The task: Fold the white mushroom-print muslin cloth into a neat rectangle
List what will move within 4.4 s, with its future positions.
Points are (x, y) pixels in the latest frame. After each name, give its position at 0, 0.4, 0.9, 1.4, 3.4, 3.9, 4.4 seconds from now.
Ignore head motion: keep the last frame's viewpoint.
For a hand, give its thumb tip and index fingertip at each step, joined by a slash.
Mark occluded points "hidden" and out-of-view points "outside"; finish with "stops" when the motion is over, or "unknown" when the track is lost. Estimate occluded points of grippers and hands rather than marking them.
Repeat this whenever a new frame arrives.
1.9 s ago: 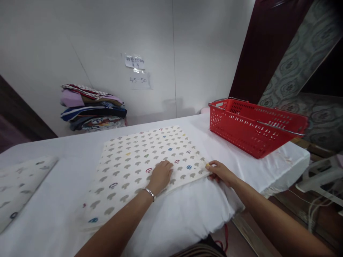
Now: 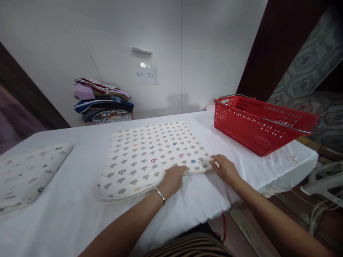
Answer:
white mushroom-print muslin cloth: (153, 154) (154, 153) (153, 153) (157, 155) (149, 166) (150, 153) (151, 149)
left hand: (177, 176)/(187, 171) (177, 173)/(185, 171) (180, 176)/(184, 174) (182, 180)/(182, 181) (89, 227)/(99, 225) (113, 154)/(114, 156) (120, 140)/(120, 140)
right hand: (211, 164)/(208, 160) (195, 173)/(191, 171) (197, 173)/(193, 172) (193, 176)/(188, 175) (193, 177)/(185, 177) (177, 141)/(175, 142) (169, 132)/(173, 132)

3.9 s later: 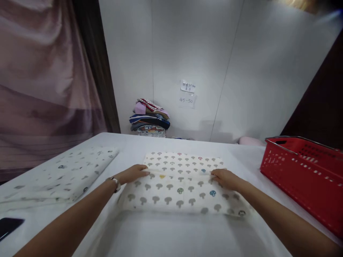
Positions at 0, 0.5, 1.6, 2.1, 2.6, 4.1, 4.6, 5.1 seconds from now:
white mushroom-print muslin cloth: (183, 183) (181, 175) (182, 172) (183, 172) (189, 175) (182, 191) (182, 192) (178, 187)
left hand: (151, 173)/(150, 174) (157, 156)/(155, 156) (148, 157)/(144, 158) (144, 163)/(138, 162) (140, 167)/(138, 164) (147, 163)/(143, 166) (155, 160)/(152, 158) (152, 158)/(144, 165)
right hand: (216, 177)/(212, 178) (204, 160)/(207, 162) (220, 160)/(221, 158) (226, 170)/(228, 167) (236, 179)/(237, 177) (228, 175)/(233, 171) (228, 177)/(231, 177) (222, 168)/(222, 164)

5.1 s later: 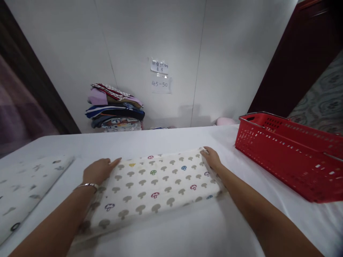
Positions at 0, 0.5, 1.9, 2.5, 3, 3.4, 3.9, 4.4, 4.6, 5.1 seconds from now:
white mushroom-print muslin cloth: (160, 184) (158, 187) (161, 186) (161, 187) (163, 187) (165, 185) (165, 184) (166, 184) (166, 185) (169, 185)
left hand: (122, 161)/(113, 170) (121, 164)/(116, 172) (126, 165)/(122, 169) (136, 169)/(134, 167) (139, 166)/(135, 169) (139, 161)/(136, 164) (138, 163)/(137, 163) (145, 177)/(143, 165) (144, 176)/(143, 165) (131, 195)/(130, 181)
right hand: (203, 154)/(203, 149) (199, 155)/(200, 153) (201, 154)/(201, 151) (193, 159)/(190, 157) (195, 159)/(190, 158) (194, 155)/(192, 155) (193, 156)/(192, 154) (200, 152)/(202, 153) (201, 154)/(204, 156) (203, 170)/(202, 162)

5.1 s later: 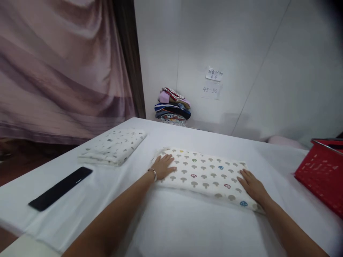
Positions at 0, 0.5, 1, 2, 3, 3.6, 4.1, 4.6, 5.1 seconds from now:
white mushroom-print muslin cloth: (204, 176) (203, 175) (202, 173) (202, 183) (198, 185) stops
left hand: (177, 168)/(176, 159) (154, 161)/(150, 160) (161, 162)/(156, 161) (157, 160)/(157, 155) unknown
right hand: (240, 179)/(240, 172) (240, 192)/(234, 185) unknown

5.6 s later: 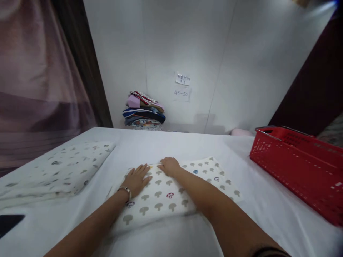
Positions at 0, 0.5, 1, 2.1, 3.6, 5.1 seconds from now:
white mushroom-print muslin cloth: (174, 190) (175, 188) (175, 189) (174, 183) (184, 194) (186, 188)
left hand: (150, 177)/(151, 167) (150, 177)/(150, 167) (150, 176)/(150, 166) (152, 175)/(152, 165) (116, 204)/(112, 204) (117, 200)/(111, 203)
right hand: (159, 165)/(162, 164) (208, 159)/(208, 156) (211, 158)/(212, 157) (215, 181)/(215, 172) (171, 196)/(169, 179) (125, 194)/(131, 178)

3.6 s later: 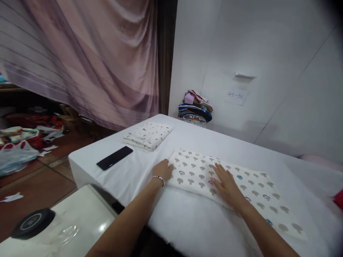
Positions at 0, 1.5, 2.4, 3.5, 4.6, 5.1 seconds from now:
white mushroom-print muslin cloth: (224, 184) (226, 182) (222, 180) (253, 187) (251, 187) (248, 190)
left hand: (172, 165)/(168, 164) (173, 163)/(168, 163) (177, 157)/(174, 161) (251, 185)/(248, 176) (248, 185)/(242, 174) (241, 171)/(234, 161)
right hand: (213, 179)/(212, 167) (177, 161)/(181, 154) (196, 163)/(199, 156) (285, 186)/(267, 186) (271, 179)/(277, 172) (271, 181)/(276, 175)

